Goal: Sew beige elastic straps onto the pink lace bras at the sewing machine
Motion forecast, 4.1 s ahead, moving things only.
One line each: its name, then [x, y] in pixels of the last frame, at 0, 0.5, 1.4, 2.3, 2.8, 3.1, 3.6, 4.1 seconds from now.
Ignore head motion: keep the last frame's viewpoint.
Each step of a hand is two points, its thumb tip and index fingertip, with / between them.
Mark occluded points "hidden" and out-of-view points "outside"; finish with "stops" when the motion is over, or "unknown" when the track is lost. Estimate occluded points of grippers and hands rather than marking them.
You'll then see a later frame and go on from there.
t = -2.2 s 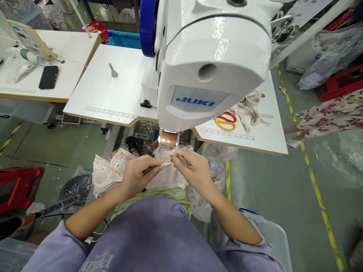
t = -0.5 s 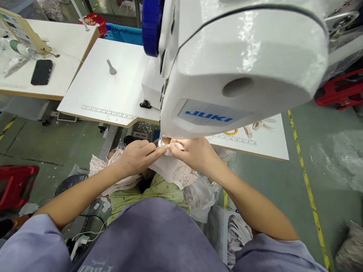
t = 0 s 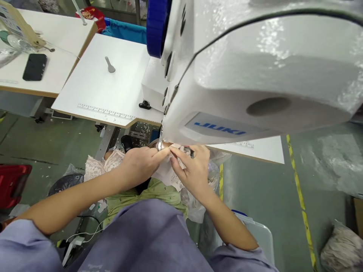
pink lace bra with beige strap: [170, 169] [172, 168] [183, 164] [182, 163] [178, 162] [170, 179] [133, 190] [150, 178]
left hand: [153, 157]/[165, 150] [156, 156]/[167, 151] [159, 156]/[164, 158] [158, 153]/[162, 152] [159, 151]/[161, 146] [166, 169]/[164, 172] [117, 173]/[120, 177] [135, 161]/[134, 164]
right hand: [175, 156]/[171, 148] [177, 157]/[180, 144] [178, 142]/[178, 147] [181, 142]/[174, 142] [179, 143]/[180, 140] [176, 174]/[174, 177] [119, 182]/[117, 164] [147, 166]/[149, 163]

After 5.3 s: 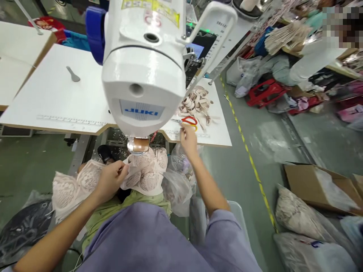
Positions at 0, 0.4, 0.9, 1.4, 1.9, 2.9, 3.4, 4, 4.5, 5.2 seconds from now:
pink lace bra with beige strap: [144, 175] [136, 182] [133, 185] [131, 183] [129, 182] [137, 178] [146, 185] [153, 161] [155, 161] [151, 158]
red and yellow scissors: [188, 122] [188, 140] [142, 183] [148, 188] [138, 182] [183, 130] [188, 128] stops
left hand: [127, 165]/[125, 173] [124, 163]/[127, 170] [126, 167]/[130, 172] [123, 163]/[123, 173] [125, 164]/[127, 172] [119, 160]/[122, 162] [149, 168]/[143, 178] [136, 153]/[138, 147] [136, 150]/[138, 147] [131, 150]/[132, 147]
right hand: [181, 131]/[177, 126] [188, 140]/[190, 135] [144, 185]/[144, 172] [150, 192]/[149, 176] [140, 185]/[139, 172] [183, 134]/[185, 129] [155, 170]/[143, 166] [147, 134]/[148, 135] [147, 132]/[148, 138] [144, 130]/[144, 131]

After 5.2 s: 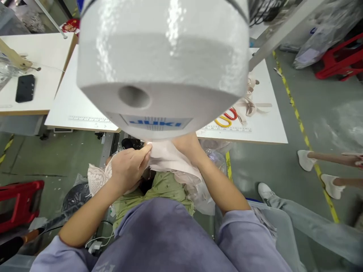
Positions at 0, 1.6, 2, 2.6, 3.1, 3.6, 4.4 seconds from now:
pink lace bra with beige strap: [171, 160] [164, 175] [165, 182] [160, 187] [160, 196] [157, 204] [155, 208]
left hand: [149, 151]/[150, 147] [145, 165]/[151, 163] [161, 184]/[159, 180] [151, 187]/[148, 188] [148, 195]/[150, 197] [147, 202]/[148, 202] [145, 206]/[145, 208]
right hand: [163, 128]/[163, 129] [171, 151]/[163, 150] [164, 185]/[162, 183] [163, 201]/[156, 206] [163, 209]/[159, 210] [163, 213]/[159, 214] [162, 217]/[159, 218]

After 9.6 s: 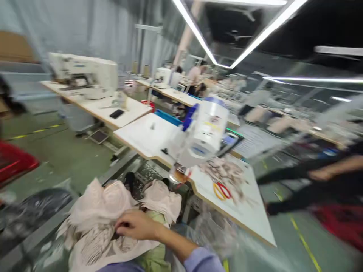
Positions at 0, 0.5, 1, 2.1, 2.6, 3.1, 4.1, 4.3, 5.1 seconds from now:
pink lace bra: [108, 246] [177, 201] [174, 193] hidden [183, 208] [175, 204] [180, 202] [179, 194] [182, 181]
right hand: [119, 234]/[118, 231] [216, 155]/[227, 155] [219, 143]/[235, 145] [216, 163]/[214, 162] [188, 200]/[179, 183] [183, 194]/[187, 206] [187, 194]/[185, 194] [187, 183]/[186, 189] [190, 172]/[190, 175]

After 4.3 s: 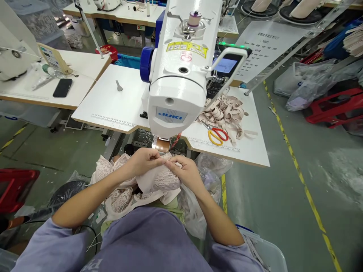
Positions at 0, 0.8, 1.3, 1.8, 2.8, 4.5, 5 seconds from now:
pink lace bra: [159, 180] [162, 158] [163, 158] [163, 159] [164, 158] hidden hidden
pink lace bra: hidden hidden hidden hidden hidden [112, 265] [122, 231]
left hand: [166, 160]/[155, 166] [154, 137]/[149, 141] [153, 138]/[148, 140] [152, 139]/[147, 142] [153, 137]/[150, 140] unknown
right hand: [166, 162]/[168, 167] [169, 142]/[171, 144] [172, 140]/[172, 145] [171, 142]/[171, 144] [177, 145]/[178, 149] [87, 247]/[92, 240] [134, 213]/[137, 213]

